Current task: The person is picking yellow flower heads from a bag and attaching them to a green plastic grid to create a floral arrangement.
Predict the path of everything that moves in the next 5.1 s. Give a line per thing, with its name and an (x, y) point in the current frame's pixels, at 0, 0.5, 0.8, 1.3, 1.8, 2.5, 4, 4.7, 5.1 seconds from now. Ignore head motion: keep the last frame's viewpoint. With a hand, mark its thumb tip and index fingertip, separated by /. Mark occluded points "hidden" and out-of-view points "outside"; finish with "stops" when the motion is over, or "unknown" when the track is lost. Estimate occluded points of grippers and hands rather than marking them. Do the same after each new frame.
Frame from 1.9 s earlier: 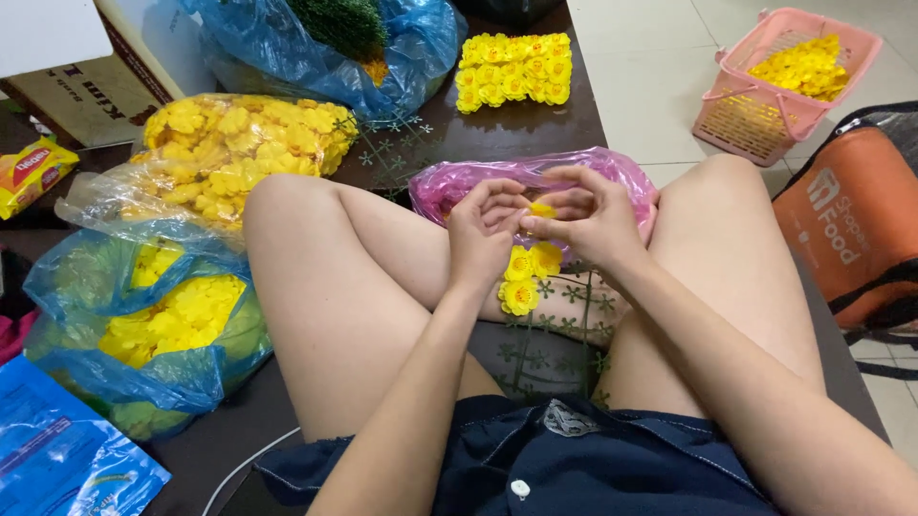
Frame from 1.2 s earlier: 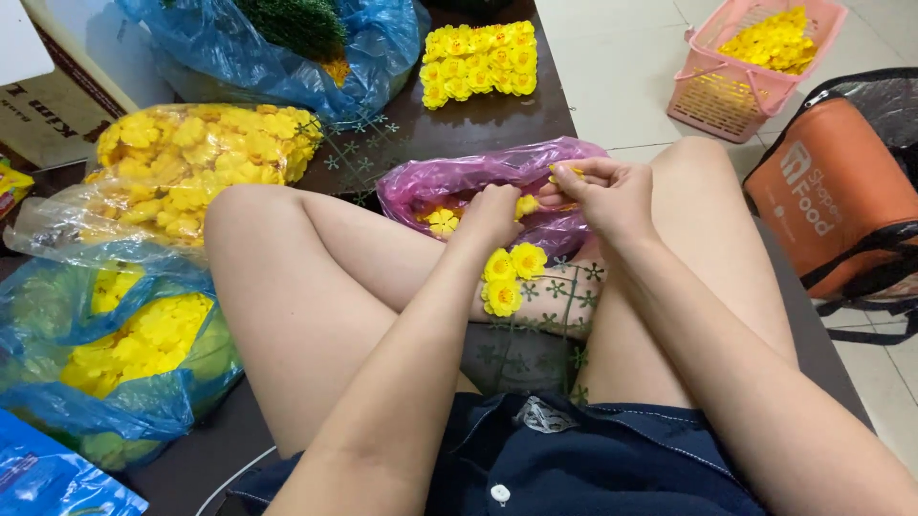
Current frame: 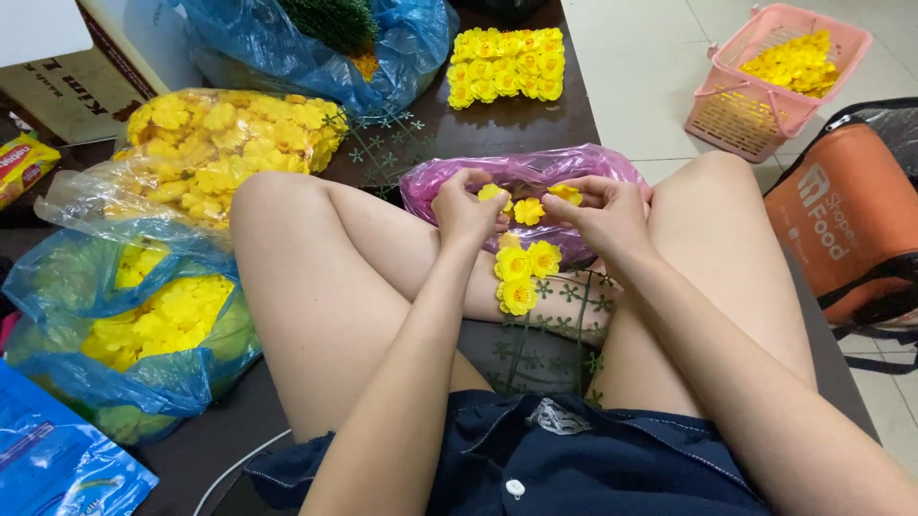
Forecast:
layered yellow flower head: (565, 195) (552, 195) (547, 184) (554, 185) (551, 192) (524, 196) (525, 209) (557, 196) (601, 179)
yellow fabric petal piece: (493, 196) (508, 196) (519, 195) (521, 198) (510, 199) (510, 209) hidden hidden hidden
left hand: (502, 196)/(487, 178) (504, 206)/(513, 189) (515, 195)/(518, 181) (530, 204)/(516, 196) (510, 199)/(503, 194) (511, 200)/(508, 187) (518, 214)/(522, 201) (480, 187)/(483, 184) (461, 219)/(466, 208)
right hand: (544, 201)/(557, 189) (532, 225)/(545, 184) (526, 219)/(538, 172) (530, 208)/(548, 175) (542, 191)/(537, 181) (519, 224)/(517, 212) (525, 225)/(535, 209) (544, 193)/(550, 187) (584, 174)/(592, 169)

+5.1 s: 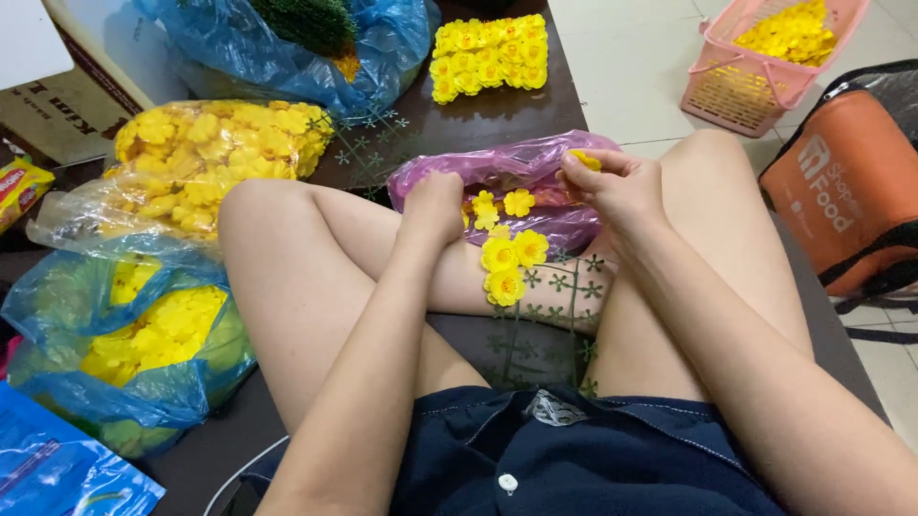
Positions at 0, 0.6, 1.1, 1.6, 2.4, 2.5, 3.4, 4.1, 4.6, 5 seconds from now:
layered yellow flower head: (585, 161) (559, 167) (548, 161) (550, 167) (542, 175) (543, 169) (540, 170) (541, 175) (552, 176) (555, 177)
left hand: (448, 208)/(454, 197) (504, 190)/(474, 180) (499, 190)/(471, 189) (507, 191)/(497, 176) (503, 191)/(512, 190) (503, 188)/(509, 186) (524, 201)/(508, 191) (507, 202)/(510, 198) stops
right hand: (567, 156)/(577, 151) (534, 176)/(551, 152) (521, 186)/(544, 144) (523, 191)/(542, 150) (515, 193)/(522, 157) (515, 191)/(525, 151) (525, 178)/(528, 159) (517, 206)/(534, 159) (520, 201)/(542, 162) (523, 202)/(542, 165)

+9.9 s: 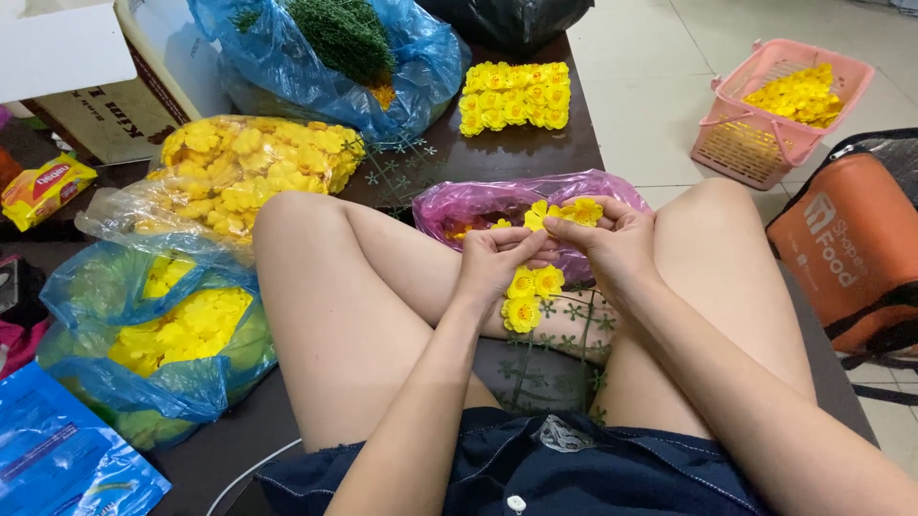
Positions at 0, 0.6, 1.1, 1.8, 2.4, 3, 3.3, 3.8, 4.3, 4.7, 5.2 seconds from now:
layered yellow flower head: (581, 212) (581, 215) (581, 215) (576, 215) (573, 214) (579, 214) (580, 216) (567, 219) (561, 229) (572, 224) (569, 220)
yellow fabric petal piece: (541, 216) (539, 223) (539, 219) (534, 217) (533, 217) (535, 217) (542, 217) (537, 222) (535, 227) (540, 225) (532, 234)
left hand: (545, 238)/(544, 235) (547, 246)/(544, 244) (548, 236)/(544, 237) (537, 229)/(533, 232) (540, 229)/(528, 231) (526, 226)/(533, 231) (532, 229)/(532, 230) (534, 240)/(533, 233) (528, 232)/(535, 228) (537, 233)/(528, 217) (538, 226)/(525, 216)
right hand: (548, 222)/(568, 201) (552, 222)/(568, 204) (552, 220)/(568, 202) (545, 229)/(563, 206) (542, 230)/(556, 205) (546, 228)/(564, 202) (549, 231)/(566, 206) (536, 239)/(546, 210) (539, 250)/(542, 225) (548, 239)/(556, 217) (543, 246)/(555, 211)

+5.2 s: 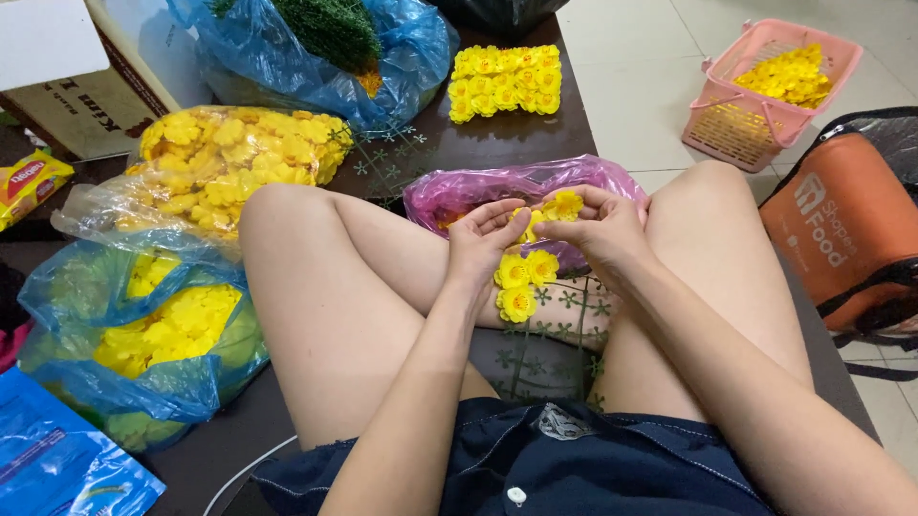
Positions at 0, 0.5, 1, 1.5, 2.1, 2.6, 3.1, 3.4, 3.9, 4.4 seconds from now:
layered yellow flower head: (562, 205) (566, 208) (585, 200) (557, 211) (560, 211) (564, 215) (565, 215) (566, 214) (569, 213) (555, 211)
yellow fabric petal piece: (525, 221) (531, 222) (545, 209) (524, 210) (525, 216) (528, 221) (529, 222) (530, 222) (529, 223) (536, 227)
left hand: (531, 212)/(517, 202) (531, 212)/(521, 208) (545, 221)/(534, 215) (539, 225)/(531, 224) (527, 223)/(533, 224) (525, 231)/(538, 233) (528, 232)/(539, 235) (527, 232)/(540, 235) (534, 237)/(536, 232) (531, 237)/(543, 244)
right hand: (536, 232)/(548, 196) (539, 230)/(552, 201) (549, 212)/(569, 189) (540, 237)/(542, 196) (536, 233)/(544, 200) (540, 240)/(548, 208) (545, 240)/(553, 210) (545, 242)/(553, 209) (546, 238)/(556, 208) (530, 239)/(534, 197)

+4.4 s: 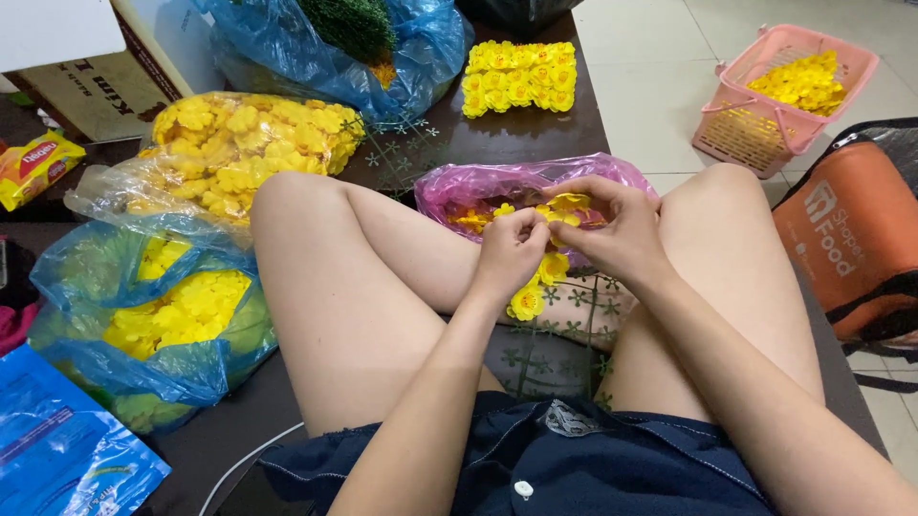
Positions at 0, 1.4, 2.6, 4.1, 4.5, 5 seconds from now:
layered yellow flower head: (569, 204) (586, 200) stops
left hand: (543, 230)/(555, 237) (545, 214)/(549, 224) (552, 218)/(543, 207) stops
right hand: (543, 230)/(549, 188) (560, 219)/(568, 188) (561, 215)/(573, 199) (562, 220)/(574, 206) stops

